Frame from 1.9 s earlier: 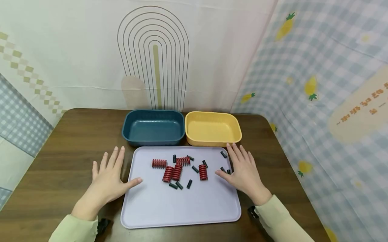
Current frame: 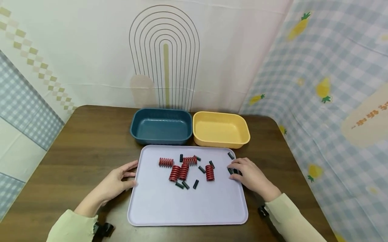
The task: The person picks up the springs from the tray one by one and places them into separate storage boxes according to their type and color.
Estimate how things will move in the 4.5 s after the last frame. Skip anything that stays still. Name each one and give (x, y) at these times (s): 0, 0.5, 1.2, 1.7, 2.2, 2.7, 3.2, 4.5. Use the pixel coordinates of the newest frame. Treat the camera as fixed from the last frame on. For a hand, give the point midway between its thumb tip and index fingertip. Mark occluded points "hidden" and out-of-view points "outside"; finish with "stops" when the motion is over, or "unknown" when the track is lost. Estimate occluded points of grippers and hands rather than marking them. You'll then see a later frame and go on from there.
small dark green spring: (230, 171) (234, 157) (232, 135) (232, 134) (232, 134) (232, 140) stops
right hand: (230, 172) (231, 157) (231, 136) (230, 134) (231, 134) (232, 133) (237, 147) (234, 170)

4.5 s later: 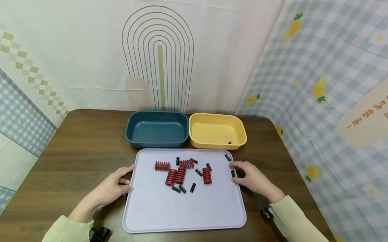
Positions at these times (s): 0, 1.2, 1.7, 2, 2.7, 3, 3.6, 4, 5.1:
small dark green spring: (233, 173) (231, 163) (232, 150) (233, 144) (228, 135) (227, 134) (227, 135) (227, 136) (235, 141)
right hand: (232, 172) (230, 161) (231, 150) (232, 143) (227, 133) (226, 133) (226, 134) (227, 139) (227, 157)

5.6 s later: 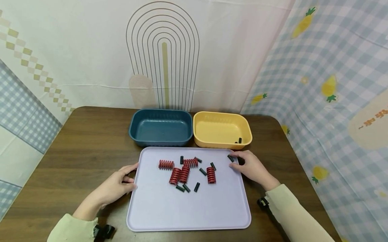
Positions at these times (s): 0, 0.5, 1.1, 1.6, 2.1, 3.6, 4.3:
small dark green spring: (231, 158) (227, 161) (225, 159) (227, 159) (231, 150) (229, 133) hidden
right hand: (231, 159) (229, 160) (225, 159) (226, 159) (231, 150) (228, 132) (228, 133)

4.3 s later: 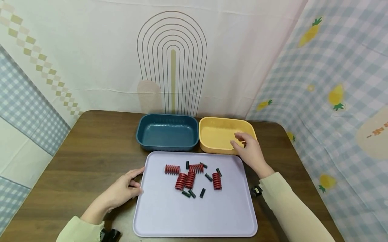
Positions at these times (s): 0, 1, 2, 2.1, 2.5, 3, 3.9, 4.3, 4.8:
large red spring: (217, 181) (217, 181) (217, 180) (217, 180) (217, 180) (218, 180) (208, 154) (197, 141) (187, 135)
right hand: (234, 139) (221, 167) (217, 181) (217, 181) (217, 182) (218, 181) (209, 155) (196, 142) (186, 136)

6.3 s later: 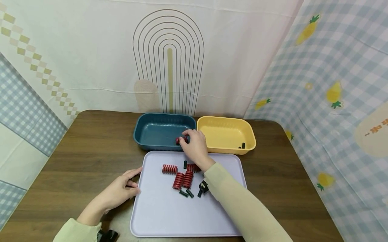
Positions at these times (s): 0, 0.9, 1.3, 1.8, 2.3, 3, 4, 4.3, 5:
large red spring: (182, 141) (179, 126) stops
small dark green spring: (216, 171) (216, 171) (216, 171) (216, 171) (217, 172) (218, 170) (225, 137) stops
right hand: (182, 136) (195, 151) (204, 158) (216, 169) (217, 173) (217, 171) (222, 138) (223, 135) (223, 135)

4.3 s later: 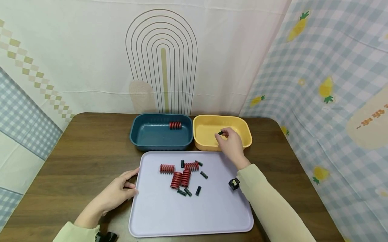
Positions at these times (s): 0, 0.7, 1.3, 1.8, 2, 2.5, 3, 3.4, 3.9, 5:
small dark green spring: (221, 133) (220, 134) (221, 135) (207, 134) stops
small dark green spring: (204, 175) (204, 175) (204, 175) (204, 175) (204, 175) (204, 175) (204, 175) (204, 175) (204, 175) (206, 166)
right hand: (219, 133) (219, 133) (219, 134) (219, 134) (216, 137) (207, 156) (205, 173) (203, 176) (203, 176) (205, 168)

